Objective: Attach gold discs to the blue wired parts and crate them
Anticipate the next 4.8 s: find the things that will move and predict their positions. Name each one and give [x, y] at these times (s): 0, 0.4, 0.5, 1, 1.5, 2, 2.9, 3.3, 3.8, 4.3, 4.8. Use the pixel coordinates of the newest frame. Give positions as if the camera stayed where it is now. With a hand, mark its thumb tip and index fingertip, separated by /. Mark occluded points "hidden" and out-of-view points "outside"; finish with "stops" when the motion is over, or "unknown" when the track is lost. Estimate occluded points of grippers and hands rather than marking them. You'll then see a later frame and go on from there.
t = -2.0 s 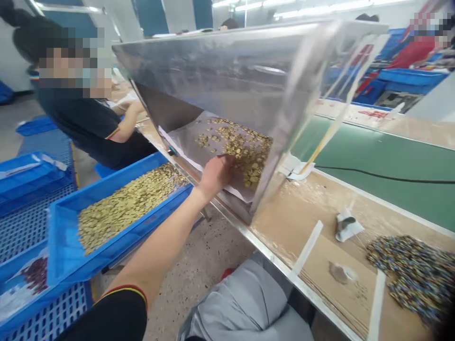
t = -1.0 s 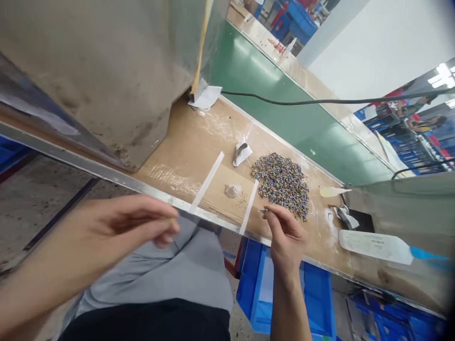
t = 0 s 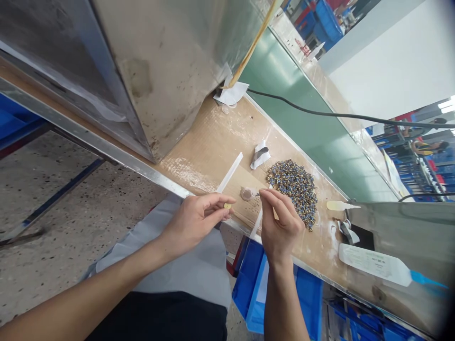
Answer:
gold disc: [227, 207] [228, 206] [227, 206] [228, 206] [240, 219] [242, 225] [243, 229] [243, 228] [243, 226] [243, 224] [250, 239]
blue wired part: [257, 194] [257, 194] [257, 193] [261, 188] [251, 222] [251, 224] [250, 228] [246, 232] [245, 232] [245, 232] [252, 248]
left hand: [232, 210]/[237, 204] [232, 210]/[237, 204] [232, 210]/[238, 204] [231, 210]/[238, 203] [247, 224]/[253, 215] [247, 230]/[258, 218] [247, 234]/[262, 219] [243, 233]/[262, 222] [239, 233]/[256, 227] [240, 229]/[249, 224] [242, 241]/[247, 249]
right hand: [266, 198]/[260, 192] [266, 198]/[259, 191] [266, 198]/[259, 190] [270, 191]/[264, 184] [258, 227]/[258, 223] [257, 229]/[256, 225] [259, 236]/[256, 233] [252, 242]/[250, 238] [246, 245]/[242, 239] [256, 241]/[260, 230] [253, 241]/[251, 238]

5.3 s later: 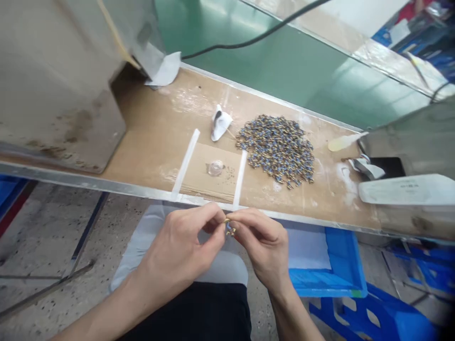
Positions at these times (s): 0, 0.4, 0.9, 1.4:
gold disc: [227, 221] [269, 245] hidden hidden
blue wired part: [230, 229] [266, 240] hidden hidden
left hand: [219, 226]/[221, 234] [269, 246]/[259, 248] [248, 246]/[240, 245] [239, 240]/[234, 239]
right hand: [231, 223]/[225, 220] [273, 244]/[272, 240] [291, 213]/[291, 214] [291, 214]/[291, 215]

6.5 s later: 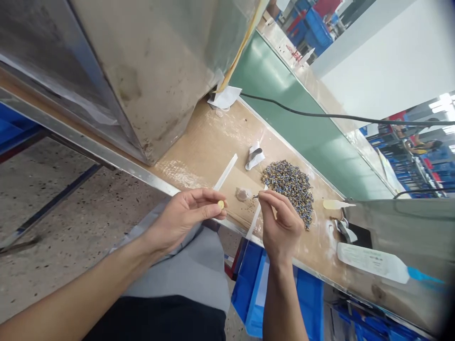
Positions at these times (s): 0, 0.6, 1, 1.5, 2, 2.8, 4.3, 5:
gold disc: [221, 205] [222, 205] [222, 205] [222, 205] [225, 209] [241, 221] [242, 225] [245, 236]
blue wired part: [256, 196] [252, 194] [252, 194] [255, 189] [265, 201] [247, 221] [243, 231] [247, 246]
left hand: [225, 207]/[225, 199] [226, 206]/[227, 200] [226, 207]/[226, 200] [225, 207]/[226, 202] [228, 211]/[229, 203] [247, 224]/[247, 215] [243, 228]/[245, 214] [246, 237]/[250, 222]
right hand: [265, 199]/[259, 196] [261, 197]/[253, 193] [262, 196]/[253, 192] [264, 192]/[257, 188] [269, 204]/[269, 200] [253, 225]/[253, 222] [240, 247]/[242, 242] [253, 241]/[253, 239]

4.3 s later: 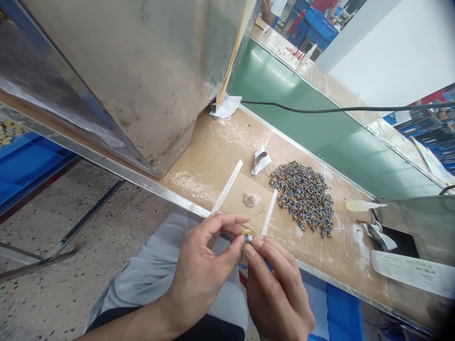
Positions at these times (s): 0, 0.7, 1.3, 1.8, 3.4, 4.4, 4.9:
gold disc: [247, 233] [252, 244] [296, 288] hidden hidden hidden hidden
blue wired part: [249, 239] [255, 255] [292, 283] hidden hidden hidden hidden
left hand: [249, 236]/[250, 221] [254, 246]/[257, 229] [286, 290]/[277, 270] [274, 279]/[264, 266] [238, 254]/[235, 246] [62, 79]/[78, 78] unknown
right hand: [248, 256]/[246, 251] [262, 249]/[260, 247] [301, 290]/[304, 285] [306, 262]/[308, 263] [310, 231]/[302, 224] unknown

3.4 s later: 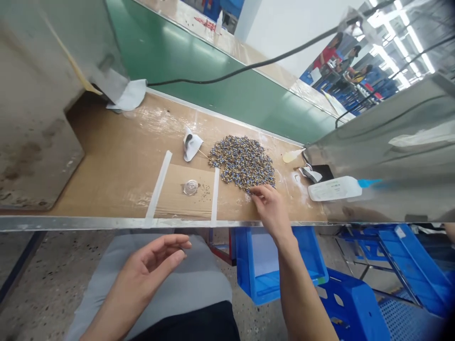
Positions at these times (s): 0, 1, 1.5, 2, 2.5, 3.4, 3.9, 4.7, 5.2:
gold disc: hidden hidden hidden hidden [86, 257] [149, 214] [149, 215] [149, 216] [153, 216]
blue wired part: hidden hidden hidden hidden [253, 198] [189, 186] [186, 188] [188, 183] [189, 192]
left hand: [185, 249]/[187, 242] outside unknown

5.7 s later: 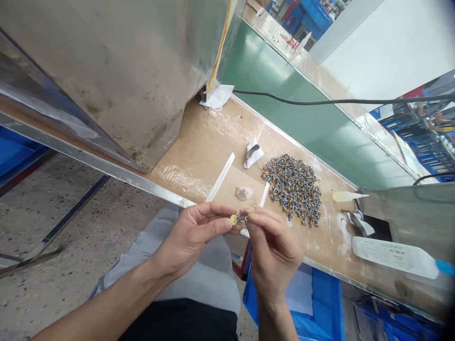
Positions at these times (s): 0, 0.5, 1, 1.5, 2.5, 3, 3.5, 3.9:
gold disc: [234, 220] [235, 221] [239, 223] [238, 227] [247, 235] [286, 270] hidden hidden
blue wired part: [242, 219] [242, 221] [241, 228] [239, 232] [248, 243] [282, 266] hidden hidden
left hand: [236, 220]/[237, 212] [239, 223]/[241, 215] [245, 229]/[243, 220] [242, 230]/[242, 222] [250, 238]/[250, 225] [276, 275]/[266, 257] [273, 276]/[262, 263] [263, 268]/[256, 259]
right hand: [250, 221]/[249, 219] [249, 224]/[249, 222] [245, 238]/[247, 239] [241, 248]/[240, 245] [254, 240]/[255, 235] [289, 274]/[290, 269] [296, 250]/[298, 252] [296, 248]/[300, 249]

